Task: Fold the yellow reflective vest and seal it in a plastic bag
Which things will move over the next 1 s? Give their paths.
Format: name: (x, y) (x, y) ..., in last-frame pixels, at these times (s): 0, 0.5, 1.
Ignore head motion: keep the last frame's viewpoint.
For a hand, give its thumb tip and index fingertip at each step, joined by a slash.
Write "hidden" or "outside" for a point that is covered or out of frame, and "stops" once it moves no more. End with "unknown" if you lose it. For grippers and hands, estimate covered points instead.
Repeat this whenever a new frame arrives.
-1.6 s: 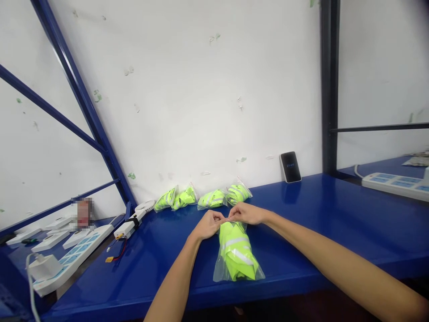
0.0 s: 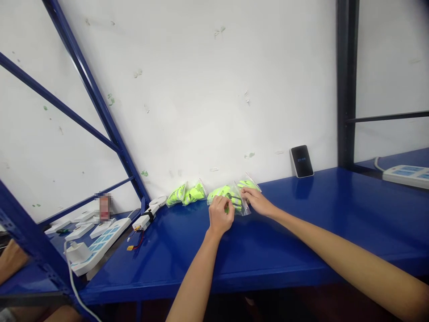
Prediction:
yellow reflective vest in clear plastic bag: (233, 203) (223, 209) (219, 213)
left hand: (230, 202)/(232, 207) (238, 209)/(235, 210) (234, 208)/(233, 209)
right hand: (242, 194)/(245, 198) (235, 199)/(238, 206) (233, 204)/(236, 210)

